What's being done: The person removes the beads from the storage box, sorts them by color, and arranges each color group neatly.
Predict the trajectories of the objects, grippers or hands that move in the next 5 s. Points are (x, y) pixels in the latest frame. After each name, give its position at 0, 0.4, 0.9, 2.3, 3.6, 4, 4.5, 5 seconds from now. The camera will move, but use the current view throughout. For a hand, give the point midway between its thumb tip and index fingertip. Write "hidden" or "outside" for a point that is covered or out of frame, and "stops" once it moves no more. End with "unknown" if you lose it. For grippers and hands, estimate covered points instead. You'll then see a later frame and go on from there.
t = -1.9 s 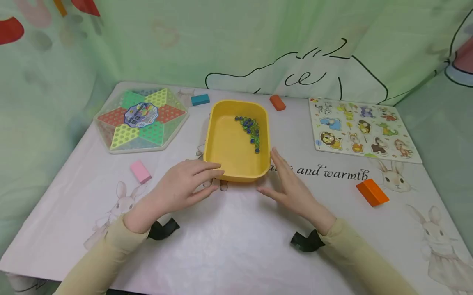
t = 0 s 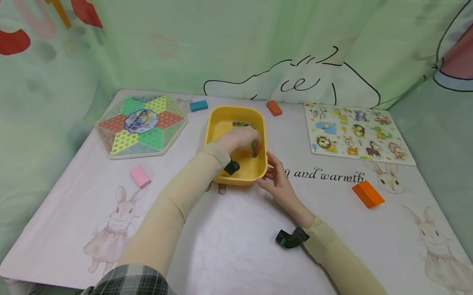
blue glass bead: (254, 155) hidden hidden (257, 204) stops
left hand: (266, 153) (266, 155) (267, 149) (269, 205) (271, 132) (267, 142) (266, 149) (269, 145)

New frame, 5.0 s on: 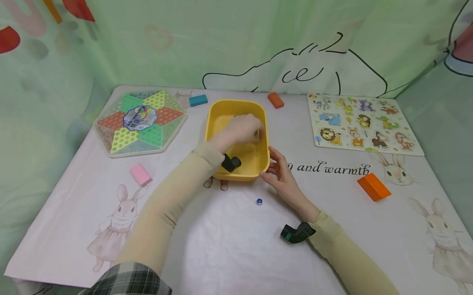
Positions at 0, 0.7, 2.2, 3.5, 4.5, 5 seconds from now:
green glass bead: hidden (259, 162) (259, 218) stops
blue glass bead: (252, 139) (252, 139) (252, 139) hidden (256, 144) (251, 188)
left hand: (271, 140) (271, 163) (274, 201) (264, 140) (267, 143) (261, 189)

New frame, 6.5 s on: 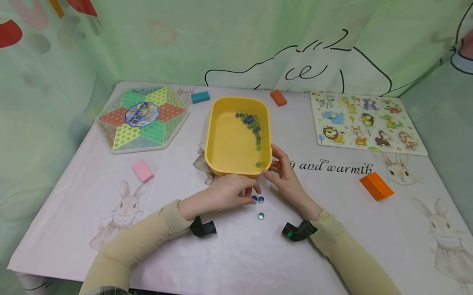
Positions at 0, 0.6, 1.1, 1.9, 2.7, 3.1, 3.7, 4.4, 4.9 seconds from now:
green glass bead: (259, 164) (259, 164) (259, 164) (260, 165) (261, 176) (254, 199) (255, 215) stops
left hand: (268, 197) (274, 145) (273, 160) (271, 164) (271, 175) (264, 201) (266, 216) (267, 214) (275, 198)

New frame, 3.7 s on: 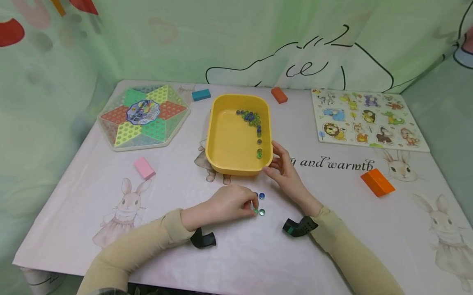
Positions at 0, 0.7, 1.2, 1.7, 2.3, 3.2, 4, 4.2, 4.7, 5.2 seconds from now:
green glass bead: (259, 151) (259, 151) (259, 151) (259, 151) (259, 151) (260, 142) (249, 206) (249, 209) stops
left hand: (267, 212) (268, 211) (275, 195) (277, 139) (270, 150) (269, 142) (259, 205) (259, 210) stops

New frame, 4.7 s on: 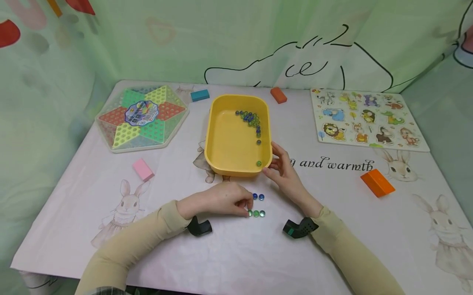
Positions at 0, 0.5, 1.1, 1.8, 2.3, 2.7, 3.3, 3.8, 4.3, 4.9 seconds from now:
green glass bead: (259, 163) (259, 163) (259, 163) (259, 163) (259, 163) (264, 167) (263, 167) (261, 150) (254, 176) (241, 210)
left hand: (260, 212) (260, 212) (268, 170) (274, 156) (273, 159) (271, 162) (271, 163) (271, 149) (263, 175) (250, 208)

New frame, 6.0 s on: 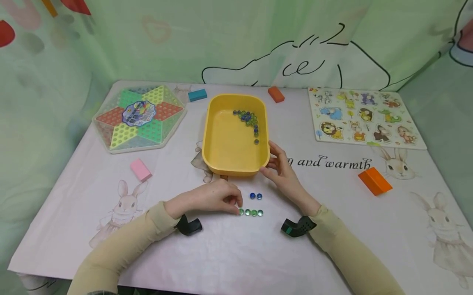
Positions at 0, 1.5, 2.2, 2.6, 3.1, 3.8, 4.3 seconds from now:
blue glass bead: (256, 141) hidden hidden (258, 138) (256, 156) (247, 197) (246, 196)
left hand: (251, 210) (270, 140) (265, 143) (268, 138) (265, 156) (258, 199) (259, 197)

